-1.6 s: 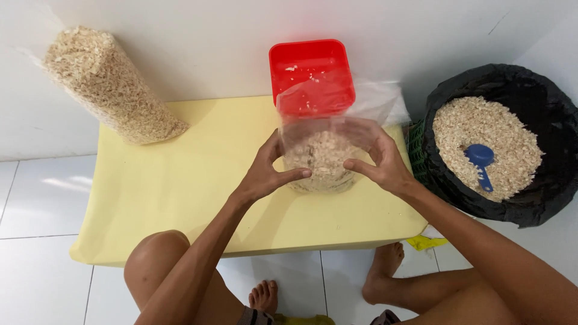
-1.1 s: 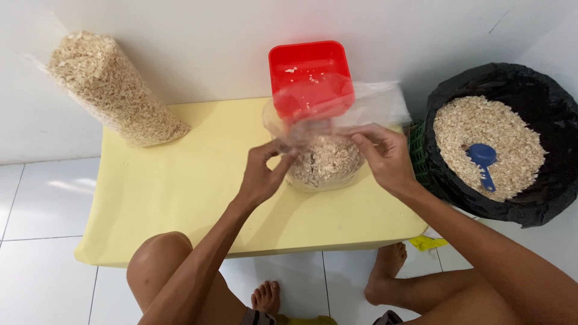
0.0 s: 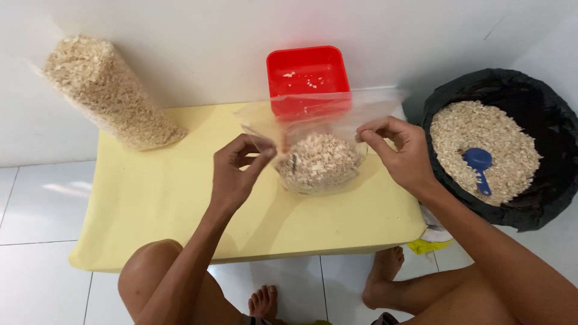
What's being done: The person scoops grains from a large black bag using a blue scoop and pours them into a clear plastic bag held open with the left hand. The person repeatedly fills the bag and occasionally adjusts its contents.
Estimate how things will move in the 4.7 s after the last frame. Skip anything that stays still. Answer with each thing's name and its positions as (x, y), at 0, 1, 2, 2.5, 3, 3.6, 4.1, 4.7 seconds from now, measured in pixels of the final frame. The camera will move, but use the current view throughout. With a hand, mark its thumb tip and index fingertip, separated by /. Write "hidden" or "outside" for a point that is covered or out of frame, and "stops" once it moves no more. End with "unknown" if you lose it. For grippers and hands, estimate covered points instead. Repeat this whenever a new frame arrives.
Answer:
partly filled clear plastic bag of grains: (316, 151) (334, 155) (338, 154) (325, 155) (319, 152) (316, 145) (326, 139) (328, 130)
left hand: (278, 153)/(273, 145) (285, 154)/(285, 153) (292, 158)/(291, 148) (289, 152)/(284, 153) (276, 154)/(270, 144) (304, 187)/(291, 145) (306, 190)/(303, 160) (310, 198)/(305, 167)
right hand: (360, 137)/(359, 133) (375, 130)/(375, 128) (375, 129)/(373, 129) (376, 131)/(378, 129) (365, 153)/(367, 124) (328, 189)/(335, 152) (342, 201)/(335, 162) (344, 189)/(339, 165)

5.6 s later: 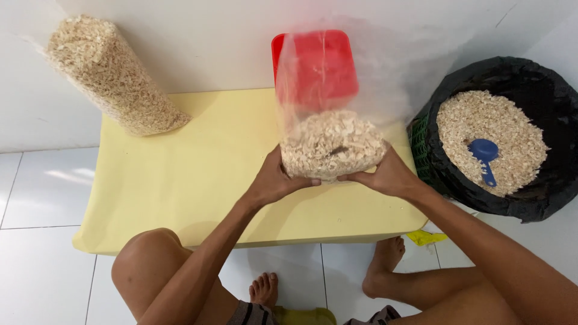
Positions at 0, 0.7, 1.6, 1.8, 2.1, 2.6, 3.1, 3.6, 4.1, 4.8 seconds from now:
partly filled clear plastic bag of grains: (331, 122) (317, 145) (332, 131) (342, 132) (342, 132) (342, 136) (337, 134) (331, 136) (330, 128) (330, 128)
blue plastic scoop: (484, 156) (484, 156) (484, 156) (484, 156) (484, 156) (484, 156) (484, 156) (484, 156) (484, 156) (470, 148)
left hand: (319, 187)/(308, 141) (314, 193)/(299, 141) (305, 113)/(302, 83) (302, 68)/(314, 67) (330, 92)/(333, 76) (310, 73)/(320, 74) (290, 50)/(297, 57) (297, 56)/(298, 44) (408, 19)/outside (428, 126)/(425, 94)
right hand: (343, 181)/(341, 143) (335, 188)/(332, 145) (356, 141)/(372, 88) (375, 118)/(403, 58) (374, 120)/(380, 85) (366, 134)/(377, 136) (369, 133)/(378, 137) (388, 113)/(389, 99) (473, 73)/(477, 58) (465, 167)/(483, 156)

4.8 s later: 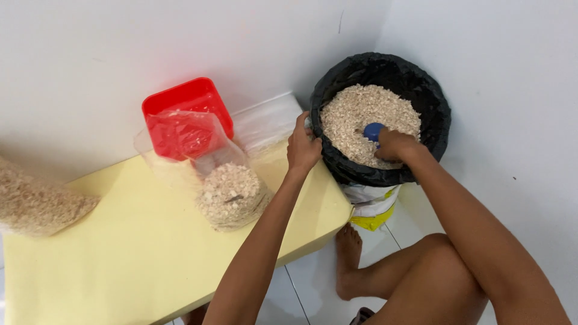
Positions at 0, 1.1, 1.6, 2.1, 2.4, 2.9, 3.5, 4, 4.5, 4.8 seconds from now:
blue plastic scoop: (376, 135) (385, 109) (382, 124) (380, 134) (376, 134) (376, 127) (373, 115) (381, 109) (343, 64) (206, 75)
left hand: (316, 140)/(304, 113) (320, 143)/(309, 118) (321, 143)/(310, 118) (321, 143)/(310, 118) (322, 142)/(311, 118) (322, 142)/(311, 117) (321, 143)/(309, 117) (247, 173)/(255, 152) (127, 198)/(127, 166) (125, 205)/(131, 188)
right hand: (373, 155)/(386, 139) (401, 123)/(397, 105) (392, 136)/(393, 135) (383, 138)/(380, 138) (384, 137)/(382, 136) (386, 131)/(381, 132) (385, 127)/(381, 122) (398, 119)/(392, 113) (377, 75)/(366, 68) (275, 72)/(257, 62)

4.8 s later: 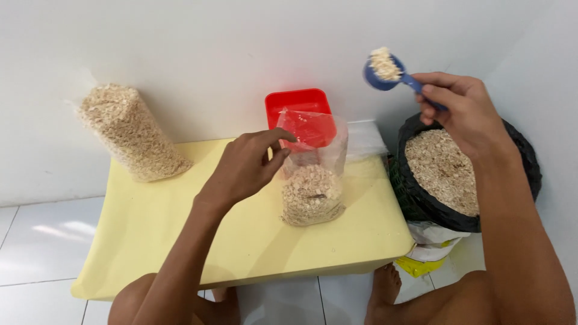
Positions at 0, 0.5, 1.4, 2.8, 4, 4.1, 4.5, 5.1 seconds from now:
blue plastic scoop: (398, 77) (325, 140) (338, 129) (462, 153) (447, 163) (449, 164) (447, 166) (466, 159)
left hand: (283, 152)/(290, 142) (281, 156)/(282, 155) (284, 154)/(283, 153) (407, 173)/(396, 168) (406, 174)/(398, 168) (406, 174)/(399, 168) (406, 174)/(398, 168) (412, 166)/(397, 154)
right hand: (425, 92)/(410, 81) (349, 133)/(338, 128) (348, 124)/(341, 107) (470, 151)/(471, 154) (471, 158)/(467, 161) (470, 157)/(467, 161) (470, 156)/(468, 160) (495, 154)/(488, 155)

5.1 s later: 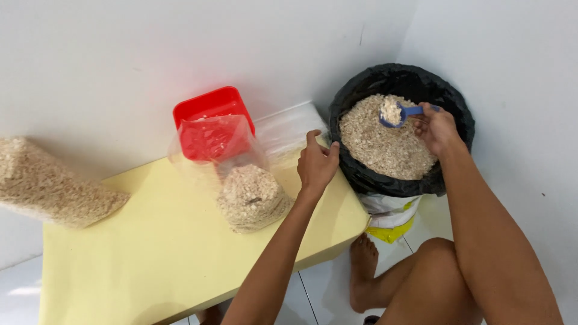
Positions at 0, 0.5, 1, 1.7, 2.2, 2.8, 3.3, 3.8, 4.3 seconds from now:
partly filled clear plastic bag of grains: (235, 179) (235, 179) (235, 179) (238, 194) (237, 193) (233, 188) (228, 188) stops
blue plastic scoop: (400, 113) (406, 108) (350, 74) (183, 161) (176, 175) (173, 167) (192, 128) (391, 99) (368, 141)
left hand: (335, 144)/(320, 134) (231, 181)/(240, 166) (143, 192)/(147, 173) (136, 199)/(144, 192) (134, 196)/(140, 192) (127, 191)/(132, 187) (133, 207)/(135, 193) (306, 216)/(305, 192) (340, 152)/(324, 142)
right hand: (425, 101)/(420, 103) (435, 96)/(430, 96) (382, 61)/(374, 58) (182, 129)/(176, 119) (174, 152)/(163, 144) (176, 143)/(160, 137) (210, 100)/(202, 87) (411, 84)/(411, 88) (380, 126)/(380, 129)

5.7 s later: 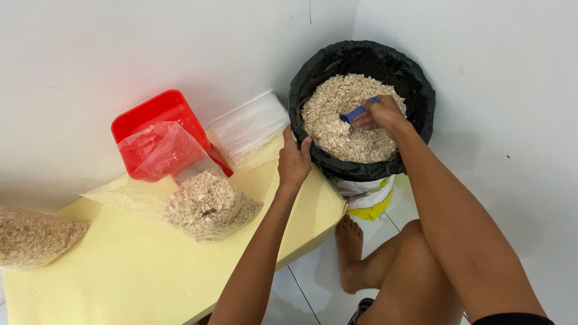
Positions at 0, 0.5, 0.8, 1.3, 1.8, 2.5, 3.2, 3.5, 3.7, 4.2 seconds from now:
partly filled clear plastic bag of grains: (191, 188) (191, 188) (191, 188) (191, 188) (191, 188) (191, 188) (198, 202) stops
blue plastic scoop: (348, 118) (351, 109) (357, 107) (361, 99) (349, 79) (156, 99) (128, 196) (127, 207) (129, 201) (112, 160)
left hand: (303, 136)/(289, 126) (303, 136)/(289, 126) (302, 136)/(288, 126) (309, 140)/(291, 131) (240, 197)/(245, 187) (84, 246)/(63, 230) (82, 246)/(78, 240) (78, 246)/(76, 240) (78, 244)/(77, 240) (82, 243)/(77, 239)
right hand: (366, 100)/(366, 106) (373, 95)/(371, 102) (380, 92)/(378, 97) (387, 87)/(383, 90) (379, 67)/(371, 65) (171, 66)/(168, 71) (114, 177)/(124, 174) (116, 188)/(123, 185) (123, 179)/(124, 177) (127, 136)/(117, 130)

